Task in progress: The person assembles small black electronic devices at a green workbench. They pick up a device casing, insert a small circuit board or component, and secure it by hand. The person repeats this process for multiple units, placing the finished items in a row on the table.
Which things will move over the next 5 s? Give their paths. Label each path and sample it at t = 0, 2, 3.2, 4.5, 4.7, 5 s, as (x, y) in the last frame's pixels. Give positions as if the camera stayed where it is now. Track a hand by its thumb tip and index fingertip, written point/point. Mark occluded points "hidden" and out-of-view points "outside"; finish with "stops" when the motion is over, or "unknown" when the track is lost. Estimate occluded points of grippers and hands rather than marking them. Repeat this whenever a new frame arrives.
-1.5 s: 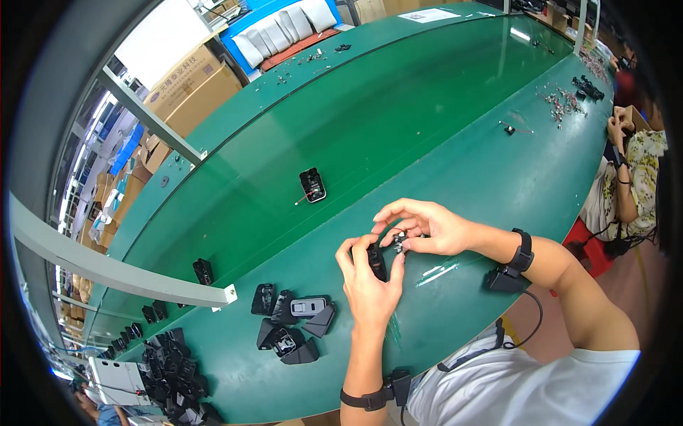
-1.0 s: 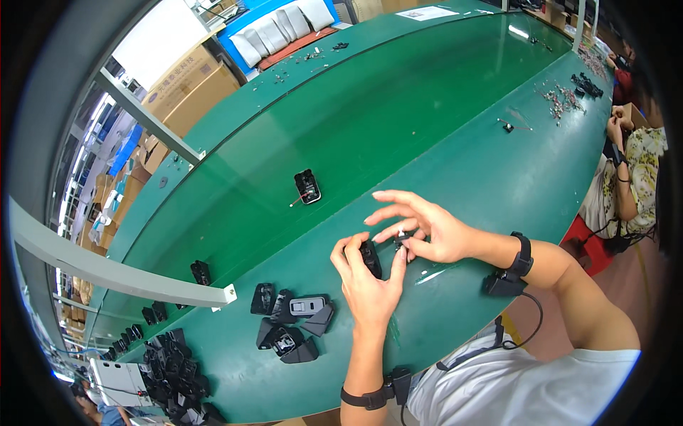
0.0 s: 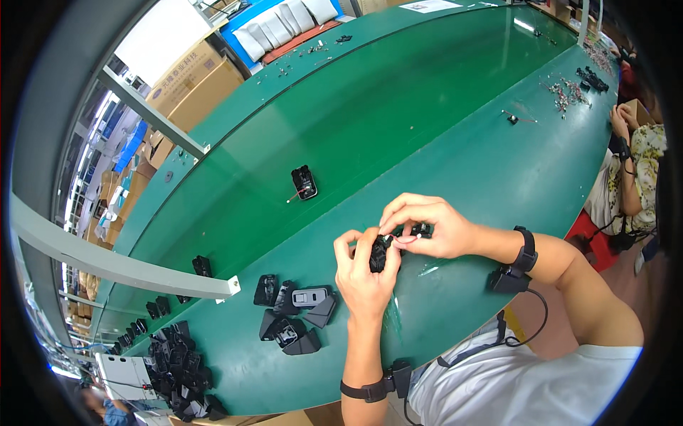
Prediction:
black plastic casing: (379, 253) (387, 244) (384, 249) (235, 226) (233, 219) (219, 253)
black plastic casing: (322, 311) (322, 311) (322, 311) (315, 304) (330, 285) (322, 297)
left hand: (390, 246)/(375, 231) (406, 254)/(358, 211) (407, 250)/(371, 226) (341, 308)/(317, 291) (354, 289)/(339, 272) (345, 295)/(335, 281)
right hand: (402, 243)/(383, 233) (399, 253)/(393, 250) (392, 240)/(397, 252) (251, 244)/(247, 224) (247, 234)/(244, 215) (235, 263)/(229, 248)

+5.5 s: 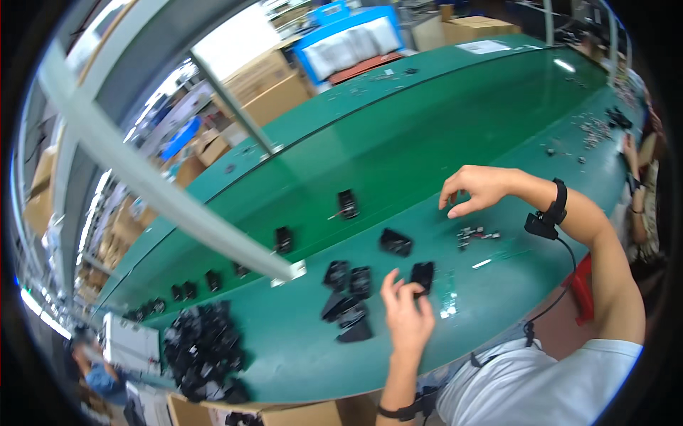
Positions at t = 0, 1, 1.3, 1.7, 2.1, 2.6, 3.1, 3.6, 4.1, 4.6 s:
black plastic casing: (422, 277) (445, 255) (441, 249) (446, 246) (448, 246) (454, 249) (445, 254) (456, 258) (372, 194) (351, 207)
small wired component: hidden (487, 228) (466, 242) (453, 251) (455, 253) hidden hidden hidden hidden hidden
left hand: (423, 295)/(417, 288) (449, 273)/(440, 229) (454, 269)/(424, 220) (460, 268)/(430, 226) (456, 267)/(431, 226) (466, 265)/(431, 230) (465, 273)/(433, 231) (479, 283)/(436, 229) (419, 252)/(390, 232) (407, 257)/(394, 239)
right hand: (453, 218)/(445, 207) (495, 232)/(487, 223) (470, 242)/(464, 239) (459, 263)/(459, 256) (456, 263)/(456, 256) (451, 266)/(449, 263) (445, 287)/(436, 271) (463, 267)/(457, 275) (382, 217)/(378, 203) (400, 217)/(393, 199)

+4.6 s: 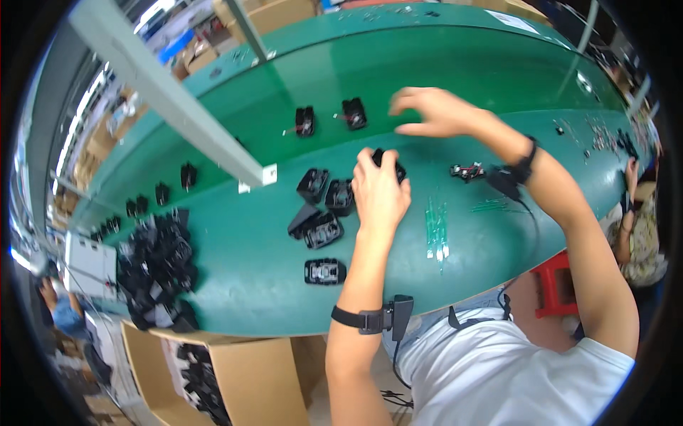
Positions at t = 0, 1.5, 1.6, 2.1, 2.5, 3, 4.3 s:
black plastic casing: (388, 165) (439, 176) (440, 176) (456, 182) (459, 181) (467, 187) (475, 191)
left hand: (402, 181)/(392, 157) (447, 199)/(434, 154) (451, 200)/(435, 154) (464, 209)/(444, 153) (467, 212)/(447, 153) (469, 218)/(460, 156) (475, 212)/(476, 168)
right hand: (404, 135)/(398, 115) (473, 182)/(472, 172) (473, 182)/(472, 175) (475, 190)/(473, 182) (473, 196)/(473, 189) (471, 211)/(470, 200) (487, 184)/(466, 194)

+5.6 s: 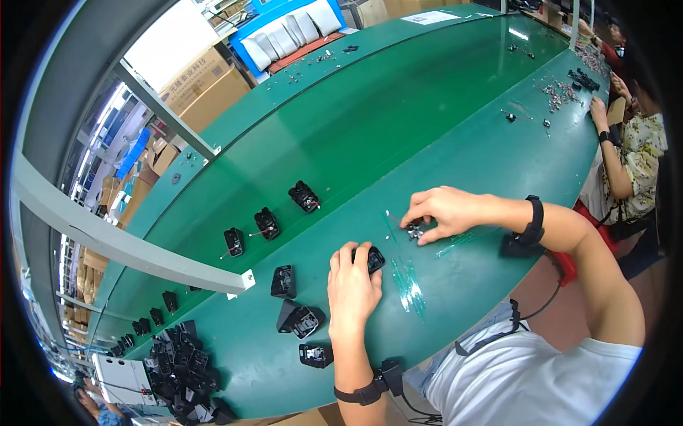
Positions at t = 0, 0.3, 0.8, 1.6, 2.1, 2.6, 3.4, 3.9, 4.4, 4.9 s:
black plastic casing: (370, 259) (365, 254) (383, 250) (383, 249) (389, 250) (398, 252) (398, 247) (402, 241) (399, 242) (392, 245)
small wired component: (414, 229) (402, 230) (422, 213) (409, 210) (413, 209) (413, 219) (411, 225) (412, 245) (407, 247) (405, 250)
small wired component: hidden hidden (420, 226) (430, 246) stops
left hand: (375, 275)/(365, 245) (374, 259)/(356, 236) (397, 253)/(373, 229) (396, 252)/(375, 230) (402, 255)/(383, 232) (407, 258)/(395, 235) (415, 259)/(382, 230) (401, 255)/(385, 222) (383, 249)/(388, 233) (383, 254)/(381, 225)
right hand: (421, 243)/(404, 225) (416, 232)/(393, 228) (423, 220)/(406, 202) (429, 194)/(418, 188) (423, 213)/(412, 201) (420, 224)/(413, 215) (419, 226)/(414, 221) (422, 249)/(419, 244) (413, 249)/(414, 246) (412, 253)/(414, 247)

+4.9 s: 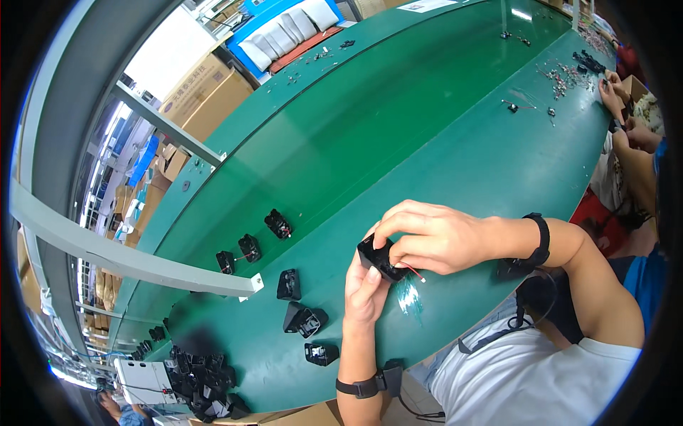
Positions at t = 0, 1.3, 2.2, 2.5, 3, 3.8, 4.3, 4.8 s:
black plastic casing: (382, 258) (393, 251) (298, 212) stops
black plastic casing: (289, 284) (289, 284) (315, 265) (378, 255) (402, 259) (406, 254) (408, 249) (411, 249)
small wired component: (397, 223) (397, 223) (397, 223) (401, 220) (413, 238) (415, 224) (417, 239) (418, 253)
left hand: (375, 264)/(377, 232) (370, 247)/(370, 222) (326, 277)/(304, 259) (386, 266)/(368, 241) (412, 266)/(402, 242) (419, 267)/(388, 237) (409, 265)/(391, 226) (409, 263)/(394, 225)
right hand: (403, 264)/(405, 258) (405, 255)/(399, 255) (346, 206)/(327, 200) (412, 227)/(400, 226) (417, 240)/(408, 231) (420, 226)/(417, 220) (426, 258)/(423, 254) (425, 256)/(420, 257)

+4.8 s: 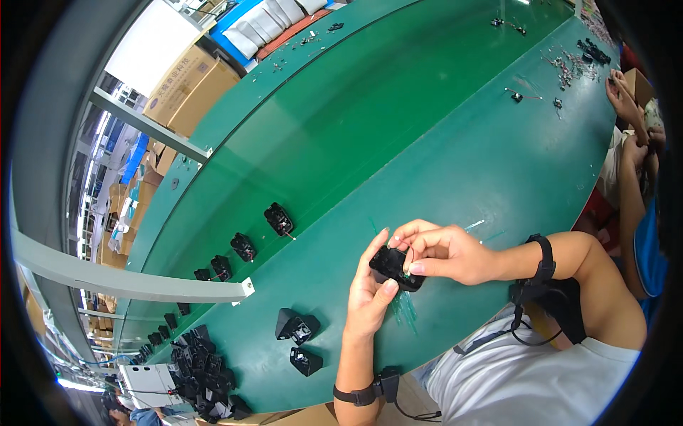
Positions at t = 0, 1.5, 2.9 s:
black plastic casing: (397, 267) (321, 231) (295, 205)
black plastic casing: (304, 328) hidden (349, 276)
black plastic casing: (284, 323) (284, 323) (312, 285)
small wired component: (421, 255) (421, 255) (402, 236)
left hand: (396, 280)/(381, 232) (307, 269)/(278, 261) (377, 266)/(345, 242)
right hand: (413, 271)/(409, 271) (358, 243)/(345, 225) (407, 238)/(397, 231)

